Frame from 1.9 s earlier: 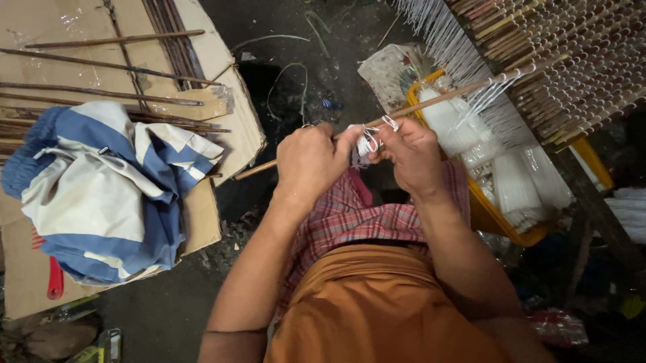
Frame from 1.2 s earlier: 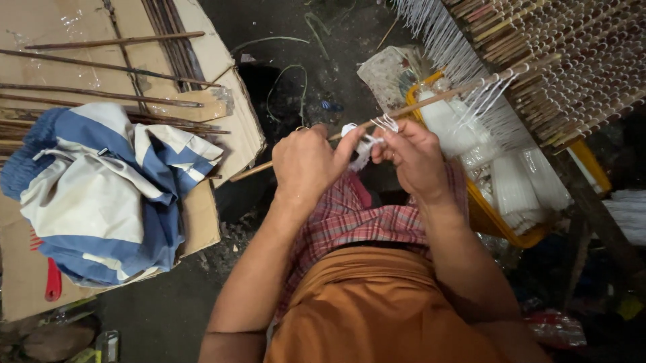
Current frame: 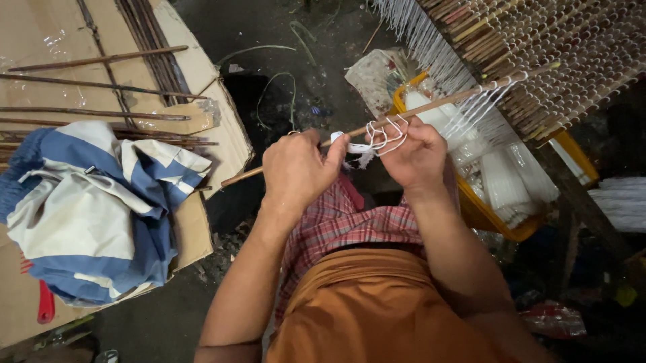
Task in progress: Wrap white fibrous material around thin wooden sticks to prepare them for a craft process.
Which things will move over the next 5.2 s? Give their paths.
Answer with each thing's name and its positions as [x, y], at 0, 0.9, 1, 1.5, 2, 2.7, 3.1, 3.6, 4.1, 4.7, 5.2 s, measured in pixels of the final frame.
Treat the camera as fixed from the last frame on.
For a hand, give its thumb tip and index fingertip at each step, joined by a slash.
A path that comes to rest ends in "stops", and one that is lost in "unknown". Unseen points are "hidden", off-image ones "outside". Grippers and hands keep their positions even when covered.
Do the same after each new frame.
thin wooden stick with white string loops: [392, 119] [377, 121] [376, 120] [369, 104] [357, 100] [405, 92] [409, 91] stops
bundle of white strings: [357, 148] [366, 145] [366, 146] [355, 148] [304, 127] [312, 147] [317, 144] [326, 143] [332, 149] [333, 145] [339, 151]
left hand: [345, 142]/[317, 155] [336, 139]/[311, 146] [335, 138]/[311, 147] [323, 126]/[302, 140] [308, 122]/[295, 114] [311, 136]/[286, 158] [314, 136]/[290, 157] [323, 139]/[294, 156] [327, 142]/[296, 157] stops
right hand: [409, 128]/[407, 136] [461, 118]/[459, 121] [460, 118]/[458, 122] [429, 150]/[425, 155] [367, 166]/[366, 168] [328, 133]/[330, 121] [324, 141]/[324, 133] [345, 133]/[339, 130] [351, 126]/[347, 130] [367, 118]/[361, 127] [352, 143]/[348, 140]

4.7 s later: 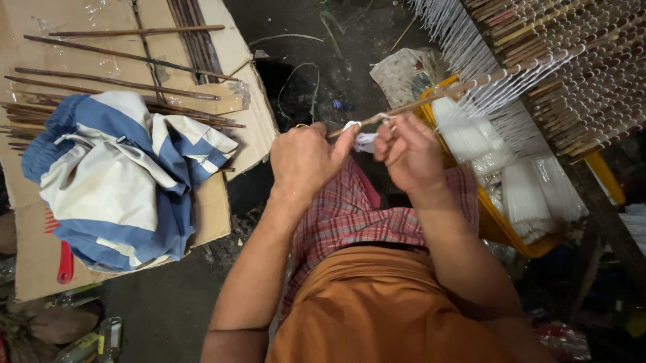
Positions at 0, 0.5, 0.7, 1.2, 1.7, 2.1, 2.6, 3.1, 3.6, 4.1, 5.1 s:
thin wooden stick with white string loops: [450, 92] [448, 96] [439, 90] [457, 96] [461, 91] [467, 93] [466, 95] [461, 92] [474, 98] [468, 99] [462, 79]
bundle of white strings: [362, 138] [367, 145] [362, 148] [362, 135] [367, 143] [371, 140] [375, 150] [365, 143] [362, 143] [380, 162] [330, 124]
left hand: [356, 134]/[323, 148] [359, 135]/[325, 148] [355, 130]/[321, 143] [367, 129]/[328, 144] [359, 122]/[339, 142] [366, 132]/[336, 146] [373, 136]/[334, 145] [360, 135]/[331, 143] [369, 135]/[337, 148] [363, 136]/[333, 148] [344, 123]/[317, 137]
right hand: [400, 115]/[393, 123] [380, 138]/[376, 135] [382, 160]/[376, 157] [380, 135]/[383, 119] [375, 135]/[372, 128] [392, 121]/[384, 126] [408, 122]/[401, 127] [410, 120]/[405, 118] [420, 124]/[416, 121] [465, 124]/[463, 132] [384, 170]/[384, 173]

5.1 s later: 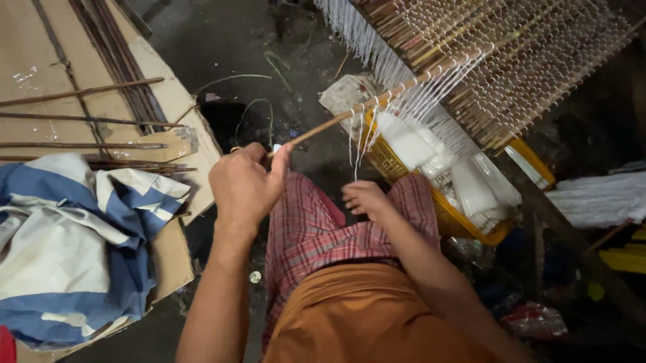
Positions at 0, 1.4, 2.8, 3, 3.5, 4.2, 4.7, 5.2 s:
bundle of white strings: [276, 153] [311, 163] [303, 163] [306, 164] [310, 169] [305, 164] [307, 160] [305, 166]
left hand: [288, 150]/[266, 167] [297, 157]/[270, 176] stops
right hand: [343, 187]/[343, 190] [323, 144]/[321, 147] [314, 152]/[315, 150] [319, 147]/[318, 149] [329, 145]/[331, 144] [318, 154]/[321, 154] [326, 151]/[322, 150] [326, 152]/[324, 152]

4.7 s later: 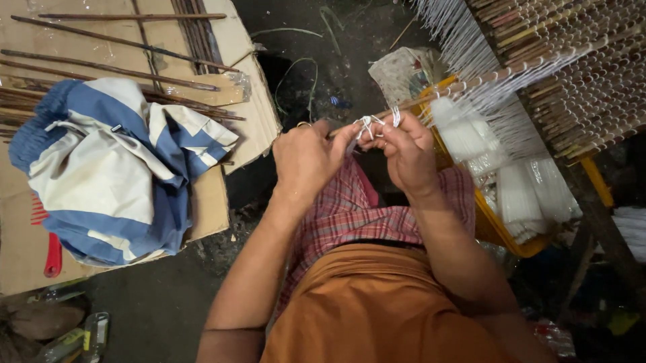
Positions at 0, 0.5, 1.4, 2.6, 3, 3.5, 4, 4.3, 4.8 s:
thin wooden stick with white string loops: [469, 83] [469, 82] [469, 82] [476, 79] [467, 49] [474, 46] [479, 56] stops
bundle of white strings: [364, 131] [360, 138] [367, 136] [364, 140] [356, 140] [337, 118] [343, 131] [343, 132] [353, 127]
left hand: [356, 132]/[326, 145] [354, 130]/[322, 144] [349, 130]/[322, 143] [350, 126]/[318, 139] [343, 109]/[309, 127] [339, 111]/[320, 128] [338, 116]/[329, 131] [341, 114]/[330, 132] [344, 118]/[330, 135]
right hand: [386, 125]/[381, 124] [384, 126]/[380, 126] [412, 110]/[409, 110] [428, 126]/[424, 130] [399, 152]/[402, 158] [357, 144]/[359, 142] [351, 125]/[350, 114] [357, 123]/[353, 118] [370, 117]/[364, 114]

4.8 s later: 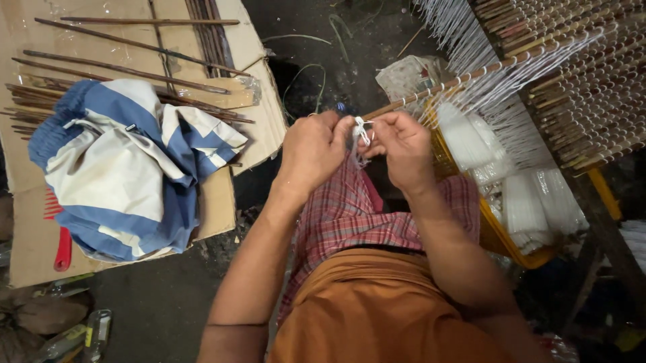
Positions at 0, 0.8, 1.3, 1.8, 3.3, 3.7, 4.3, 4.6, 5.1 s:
bundle of white strings: [361, 132] [367, 134] [354, 135] [349, 135] [366, 129] [360, 134] [360, 140] [356, 141] [363, 142]
left hand: [354, 123]/[338, 139] [361, 130]/[340, 140] [345, 130]/[334, 136] [345, 118]/[336, 109] [364, 129]/[351, 102] stops
right hand: [378, 122]/[372, 120] [381, 120]/[374, 123] [388, 117]/[386, 121] [371, 185]/[374, 188] [382, 119]/[375, 123] [354, 136]/[356, 132] [375, 125]/[368, 127] [363, 133]/[357, 131] [377, 123]/[371, 126]

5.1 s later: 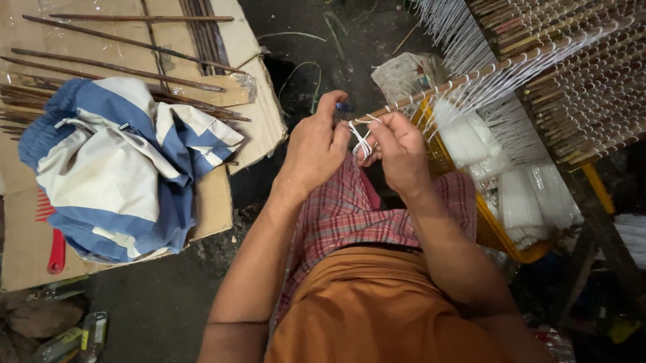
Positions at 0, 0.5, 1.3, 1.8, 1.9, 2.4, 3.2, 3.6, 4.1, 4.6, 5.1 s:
thin wooden stick with white string loops: [485, 71] [482, 60] [490, 44] [448, 29] [439, 32] [450, 30] [548, 56] outside outside outside outside
bundle of white strings: [360, 140] [354, 133] [344, 118] [346, 119] [347, 121] [355, 145] [418, 144] [408, 186] [383, 186] [368, 176] [371, 177]
left hand: [347, 126]/[346, 96] [343, 124]/[341, 92] [342, 111]/[339, 78] [336, 100]/[331, 70] [338, 103]/[333, 73] [350, 122]/[359, 105] [420, 154]/[415, 157] [402, 176]/[398, 180] [382, 177]/[380, 182] [352, 167]/[349, 170] [355, 168]/[353, 170]
right hand: [373, 121]/[368, 124] [369, 126]/[365, 128] [344, 126]/[350, 134] [360, 154]/[361, 162] [357, 124]/[354, 126] [359, 107]/[357, 110] [497, 93]/[494, 103] outside outside [615, 173]/[608, 180] [594, 158]/[589, 168]

